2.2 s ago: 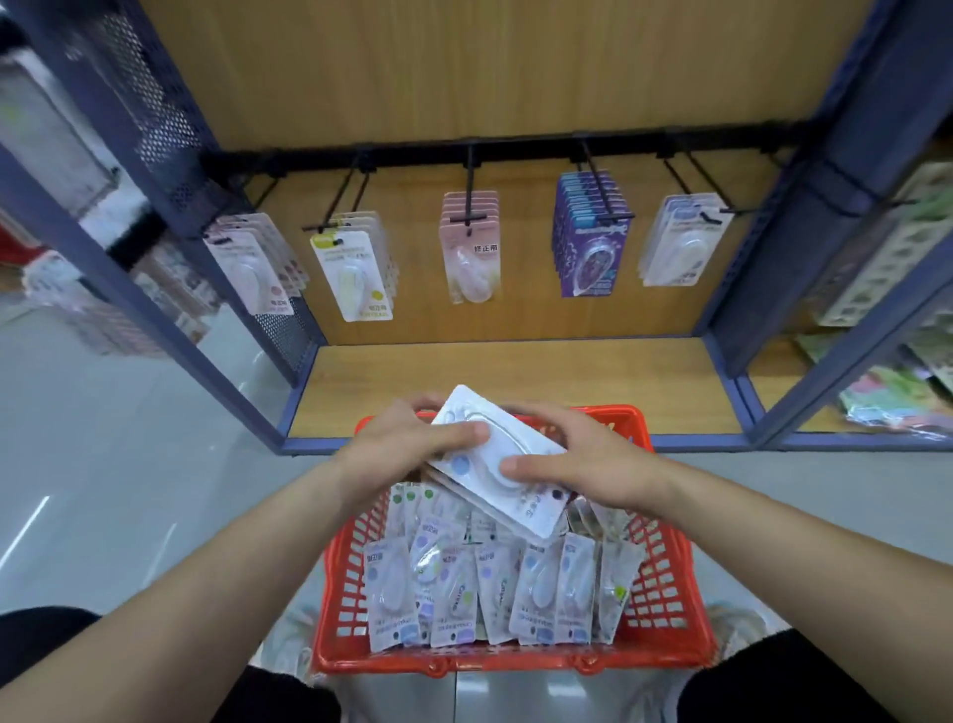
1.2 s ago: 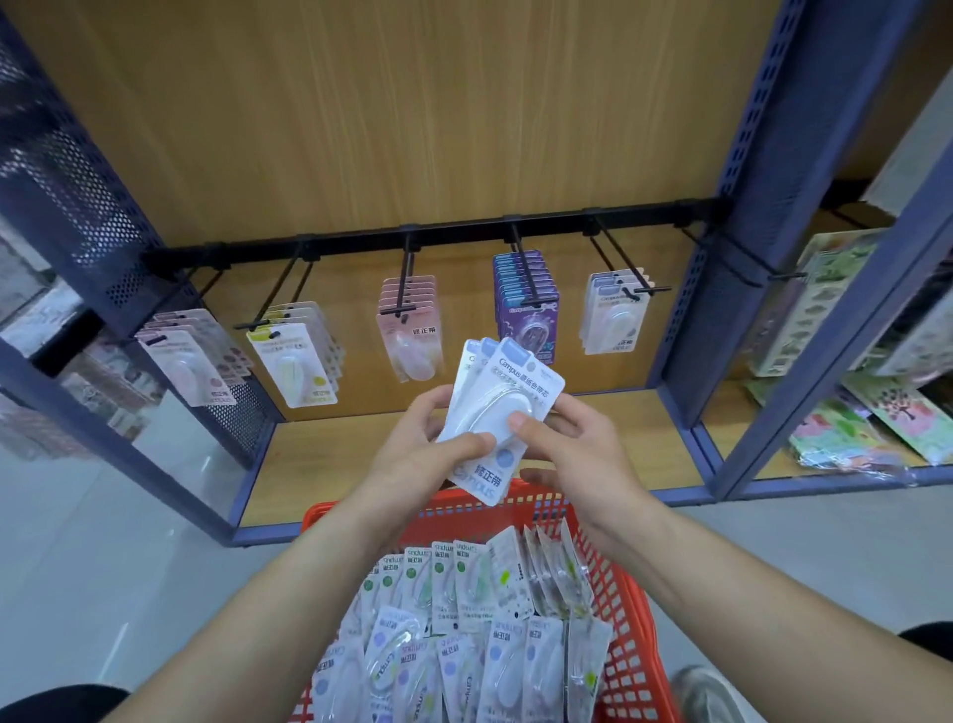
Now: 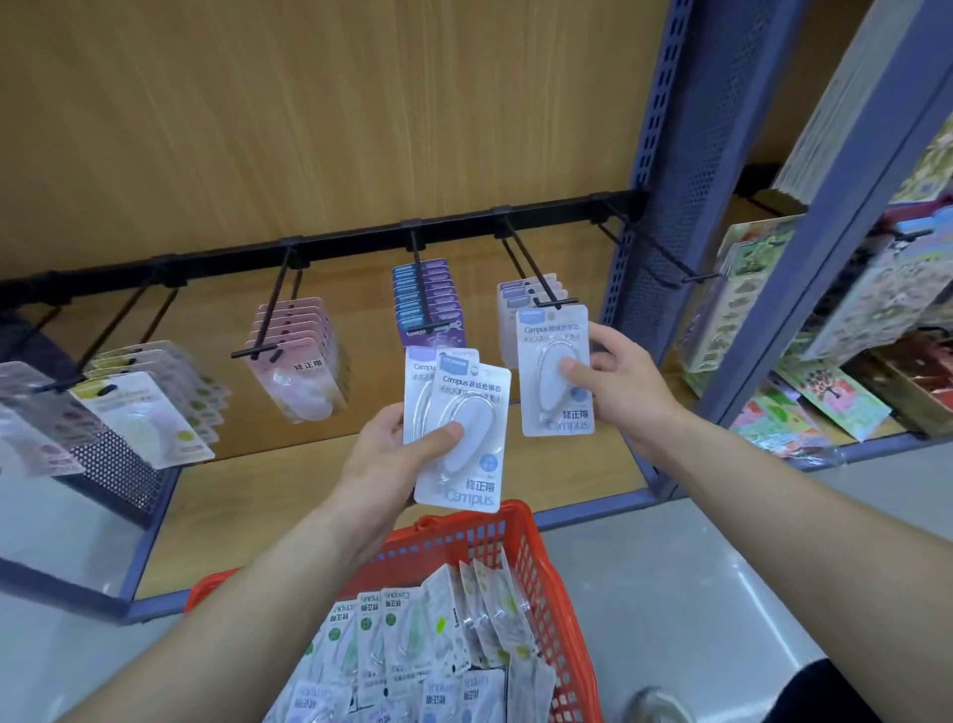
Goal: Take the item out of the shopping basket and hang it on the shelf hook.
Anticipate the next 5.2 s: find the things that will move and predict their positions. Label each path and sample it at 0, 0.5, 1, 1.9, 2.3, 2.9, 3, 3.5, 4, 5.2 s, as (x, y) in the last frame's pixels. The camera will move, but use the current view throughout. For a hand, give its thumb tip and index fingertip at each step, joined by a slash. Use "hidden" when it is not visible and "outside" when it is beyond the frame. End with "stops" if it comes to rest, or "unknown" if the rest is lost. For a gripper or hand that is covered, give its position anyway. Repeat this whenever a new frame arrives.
blue-label correction tape pack: (555, 371) (553, 362) (536, 342) hidden hidden hidden hidden hidden hidden hidden
blue-label correction tape pack: (465, 432) (466, 429) (473, 413) (549, 362) (536, 345) stops
purple-label correction tape pack: (421, 391) (423, 392) (423, 386) (467, 412) (457, 425) (249, 487) (198, 509) (173, 516) (552, 404) (624, 309)
left hand: (460, 432)/(449, 412) (462, 427)/(448, 406) (472, 416)/(447, 396) (471, 425)/(462, 408) (454, 438)/(444, 420) (222, 516)/(215, 497) (156, 539)/(153, 521) (125, 548)/(111, 537) (548, 424)/(540, 407) (637, 333)/(589, 319)
right hand: (561, 361)/(559, 326) (565, 341)/(564, 321) (485, 402)/(493, 409) (564, 347)/(564, 335) (543, 367)/(571, 351) (268, 524)/(298, 491) (224, 539)/(255, 508) (188, 510)/(216, 490) (591, 425)/(606, 428) (662, 418)/(667, 407)

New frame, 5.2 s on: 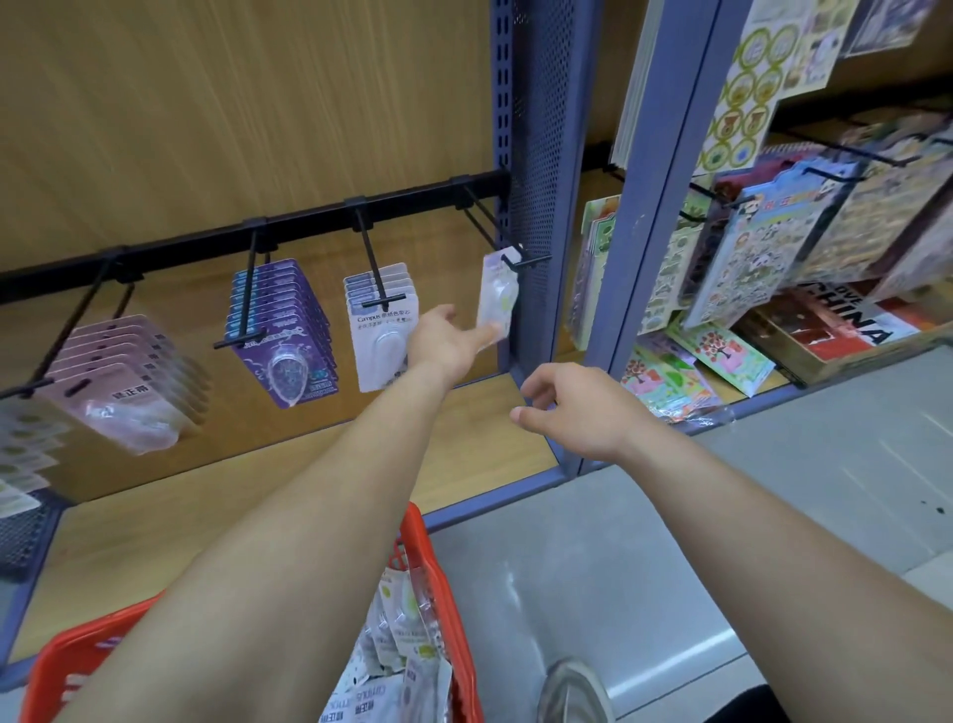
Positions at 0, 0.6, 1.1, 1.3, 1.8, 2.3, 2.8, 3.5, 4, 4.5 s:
green-label correction tape pack: hidden hidden (297, 652) (297, 652) (288, 660) (276, 666) (265, 672) (210, 671) outside outside
green-label correction tape pack: hidden hidden (225, 677) (225, 677) (221, 673) (219, 670) (211, 665) (78, 701) outside outside
left hand: (497, 321)/(456, 310) (238, 721)/(236, 693) outside (207, 722)/(172, 694) (241, 684)/(220, 664) (242, 674)/(211, 655) (241, 677)/(208, 652) (122, 694)/(84, 670) outside outside
right hand: (509, 408)/(522, 395) (362, 628)/(368, 617) (298, 678)/(308, 644) (304, 656)/(312, 610) (285, 666)/(300, 626) (273, 681)/(285, 631) (230, 696)/(297, 606) (204, 674)/(223, 632) outside/(103, 716) outside

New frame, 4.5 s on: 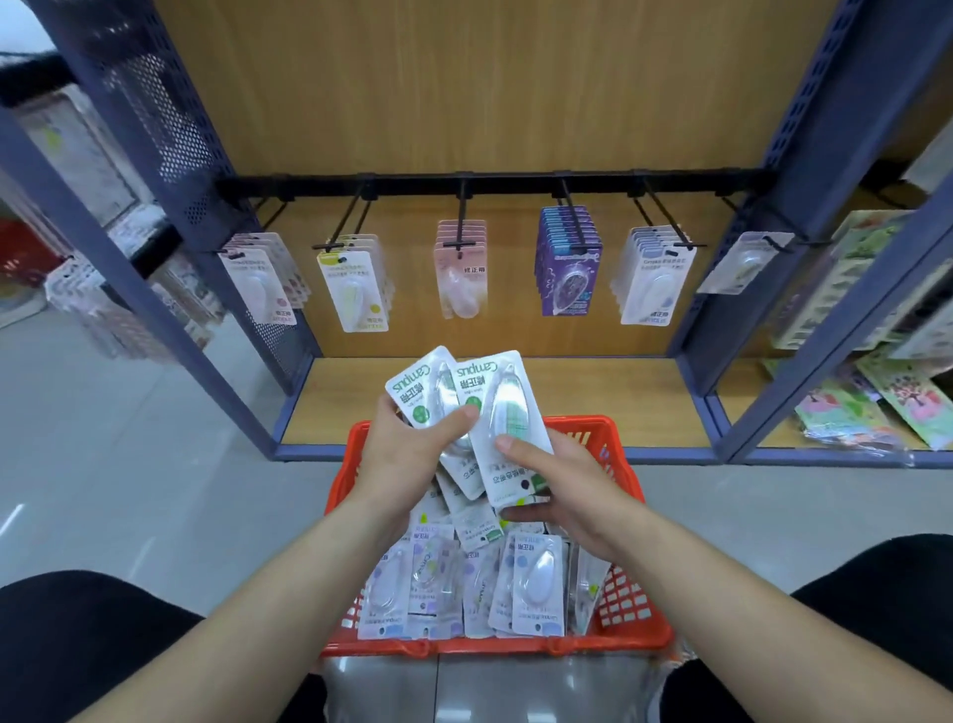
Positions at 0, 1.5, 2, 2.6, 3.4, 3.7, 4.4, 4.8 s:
green-label correction tape pack: (506, 428) (479, 433) (475, 419) (477, 425) (467, 437) (468, 436) (502, 414) (493, 408)
green-label correction tape pack: (435, 400) (480, 484) (469, 461) (520, 403) (469, 371) (466, 368) (446, 410) (434, 406)
left hand: (485, 408)/(442, 387) (475, 445)/(443, 422) (465, 426)/(461, 420) (482, 449)/(454, 427) (483, 454)/(453, 409) (491, 447)/(451, 406) (464, 422)/(434, 393) (441, 403)/(444, 379)
right hand: (492, 437)/(483, 427) (498, 423)/(513, 407) (489, 429)/(526, 389) (503, 414)/(512, 403) (481, 437)/(473, 395) (480, 433)/(471, 397) (515, 412)/(512, 410) (509, 407)/(502, 399)

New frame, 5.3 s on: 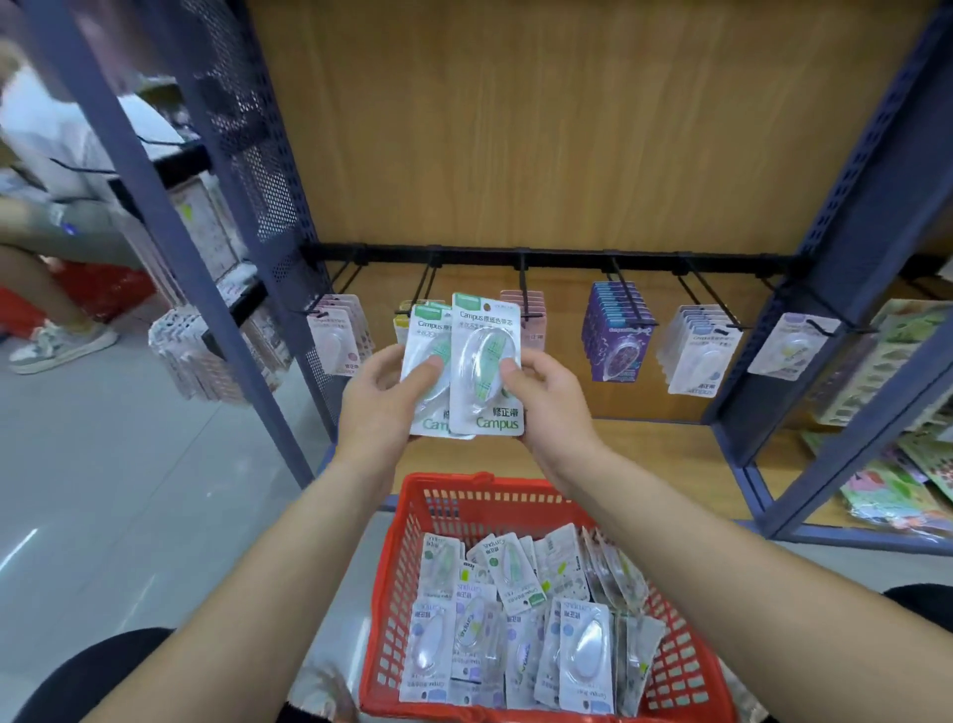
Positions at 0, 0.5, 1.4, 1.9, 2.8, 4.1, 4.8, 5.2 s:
green-label correction tape pack: (485, 365) (323, 200) (238, 21) (216, 20) hidden hidden hidden hidden
green-label correction tape pack: (432, 370) (281, 244) (189, 200) (213, 214) (219, 26) (223, 28) hidden hidden
green-label correction tape pack: hidden (285, 176) (173, 139) (196, 155) (221, 218) (270, 205) (272, 26) (297, 48)
green-label correction tape pack: hidden hidden hidden hidden (117, 197) (163, 215) (176, 207) (185, 197)
left hand: (447, 357)/(431, 345) (289, 246)/(273, 225) (201, 208)/(169, 182) (217, 216)/(191, 201) (183, 225)/(142, 207) (204, 229)/(177, 219) (201, 235)/(166, 211) (209, 224)/(176, 202)
right hand: (496, 357)/(484, 357) (365, 215)/(368, 220) (267, 45)/(312, 49) (237, 232)/(268, 215) (225, 35)/(247, 34) (237, 193)/(254, 194) (238, 1)/(242, 1) (292, 89)/(334, 80)

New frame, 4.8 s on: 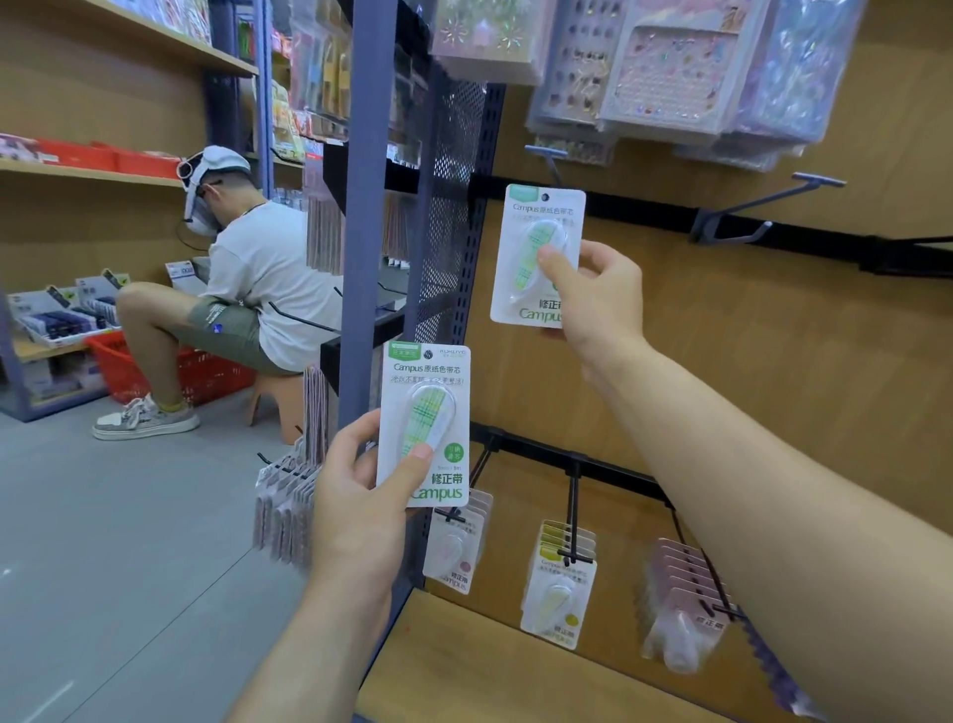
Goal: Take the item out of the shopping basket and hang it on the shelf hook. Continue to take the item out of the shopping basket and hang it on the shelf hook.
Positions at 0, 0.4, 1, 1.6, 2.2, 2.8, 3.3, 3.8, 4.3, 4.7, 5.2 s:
green-label correction tape pack: (424, 425) (439, 417) (500, 248) (503, 258) (512, 280) stops
left hand: (423, 447)/(397, 413) (439, 440)/(414, 409) (504, 254)/(523, 221) (507, 253)/(486, 241) (595, 542)/(559, 495) outside outside outside outside outside outside
right hand: (548, 246)/(548, 246) (551, 317)/(580, 311) (636, 381)/(644, 355) (639, 409)/(648, 377) (685, 555)/(690, 511) outside outside outside outside outside outside

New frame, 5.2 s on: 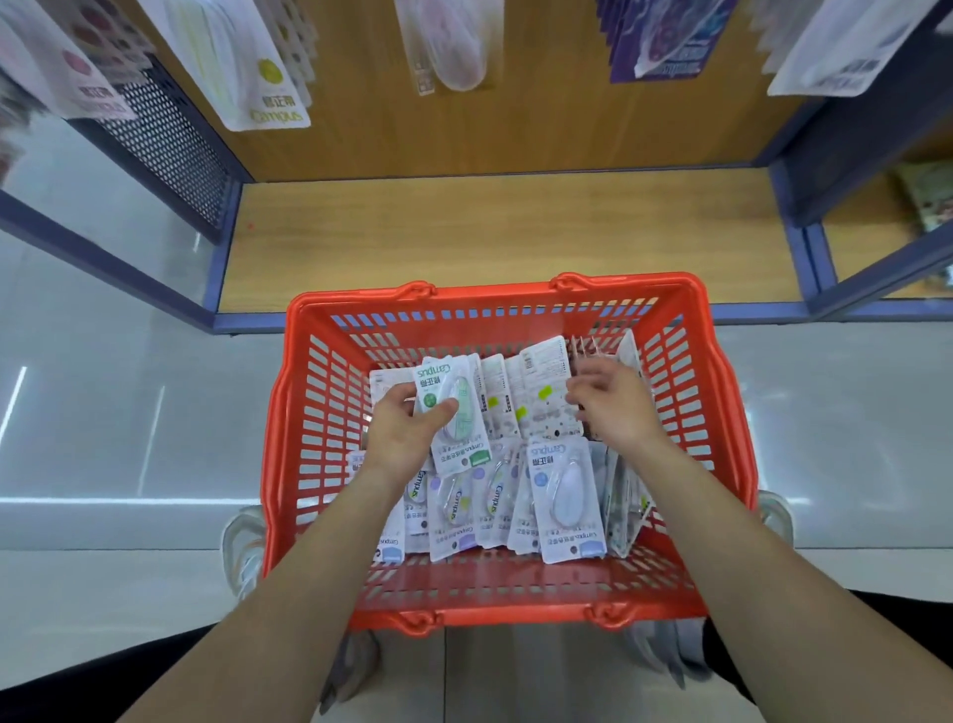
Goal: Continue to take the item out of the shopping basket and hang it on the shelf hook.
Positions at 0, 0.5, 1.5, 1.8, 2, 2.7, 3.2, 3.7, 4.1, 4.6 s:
green-label correction tape pack: (453, 414) (450, 416) (430, 415) (426, 413) (418, 397) (302, 376) (424, 497) (439, 134) (168, 68) hidden
green-label correction tape pack: (471, 382) (467, 380) (446, 378) (430, 414) (416, 445) hidden hidden hidden hidden hidden
green-label correction tape pack: hidden hidden (489, 403) (488, 385) (472, 372) (483, 400) (528, 377) (498, 228) (325, 119) hidden
left hand: (453, 401)/(439, 392) (449, 398)/(436, 390) (424, 402)/(413, 398) (423, 397)/(408, 388) (430, 373)/(398, 353) (457, 418)/(375, 295) (520, 420)/(458, 309) (511, 278)/(438, 221) (356, 158)/(303, 13) unknown
right hand: (575, 385)/(570, 368) (561, 398)/(562, 369) (470, 430)/(511, 383) (479, 411)/(498, 372) (469, 389)/(480, 354) (479, 423)/(493, 340) (574, 401)/(568, 272) (515, 201)/(596, 144) (432, 102)/(421, 47) outside

